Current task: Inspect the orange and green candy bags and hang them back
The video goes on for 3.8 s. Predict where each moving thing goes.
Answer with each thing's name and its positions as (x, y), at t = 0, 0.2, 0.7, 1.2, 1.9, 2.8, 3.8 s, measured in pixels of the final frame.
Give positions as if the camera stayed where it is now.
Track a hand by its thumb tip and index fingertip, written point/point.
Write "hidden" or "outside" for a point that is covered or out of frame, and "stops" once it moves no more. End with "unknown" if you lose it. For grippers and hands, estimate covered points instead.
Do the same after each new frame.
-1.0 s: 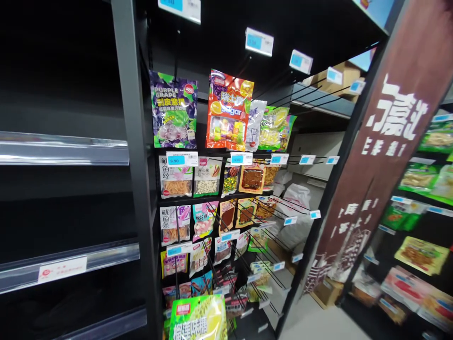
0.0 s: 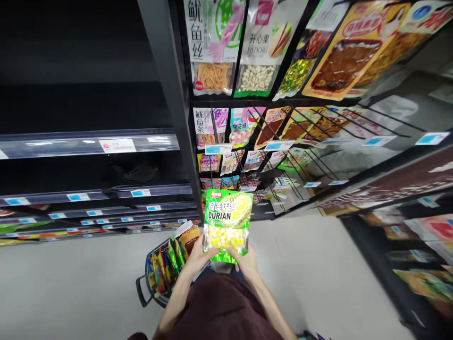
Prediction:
left hand: (218, 250)/(213, 231) (219, 247)/(213, 229) (214, 239)/(209, 224) (213, 239)/(214, 235) (211, 240)/(211, 239) (205, 239)/(209, 240) (209, 245)/(211, 239)
right hand: (228, 248)/(233, 247) (229, 246)/(234, 244) (236, 243)/(236, 246) (231, 246)/(233, 249) (231, 246)/(230, 249) (234, 242)/(233, 251) (240, 241)/(236, 252)

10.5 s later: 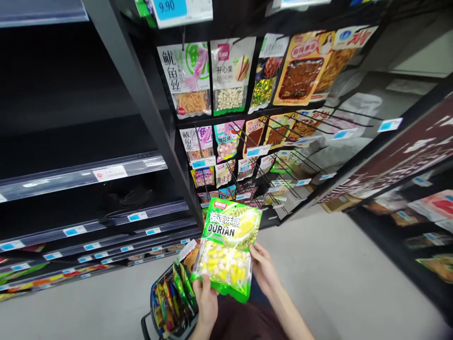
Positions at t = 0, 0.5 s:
left hand: (204, 273)/(207, 276) (207, 270)/(211, 290)

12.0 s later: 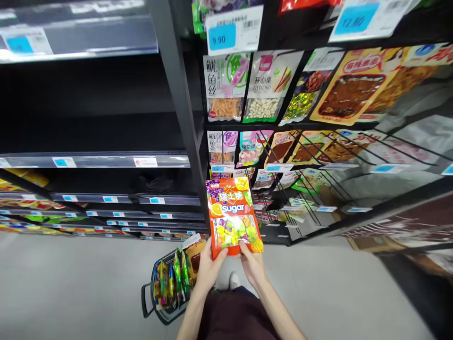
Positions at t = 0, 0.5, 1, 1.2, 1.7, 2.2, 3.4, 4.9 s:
orange Sugar candy bag: (233, 216) (254, 211) (264, 220) (262, 224) (266, 228) (262, 229) (250, 247) (241, 246)
left hand: (227, 248)/(222, 234) (244, 241)/(241, 230) (243, 247)/(242, 240) (242, 242)/(244, 241) (248, 246)/(248, 246) (245, 243)/(241, 240) (237, 237)/(236, 236) (239, 237)/(219, 227)
right hand: (240, 242)/(241, 234) (259, 242)/(259, 234) (276, 248)/(272, 237) (277, 246)/(270, 238) (284, 242)/(272, 242) (281, 240)/(270, 242) (270, 249)/(263, 256) (261, 249)/(257, 255)

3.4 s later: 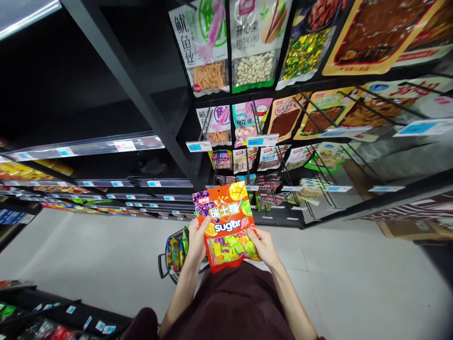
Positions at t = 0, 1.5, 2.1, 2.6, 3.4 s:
orange Sugar candy bag: (226, 226) (219, 225) (221, 223) (222, 221) (228, 211)
left hand: (211, 217)/(213, 215) (216, 217)/(198, 207) (207, 211)/(201, 208) (203, 209)/(203, 206) (226, 227)/(215, 214)
right hand: (248, 229)/(242, 235) (239, 228)/(237, 234) (240, 227)/(236, 230) (241, 224)/(237, 229) (242, 223)/(239, 222)

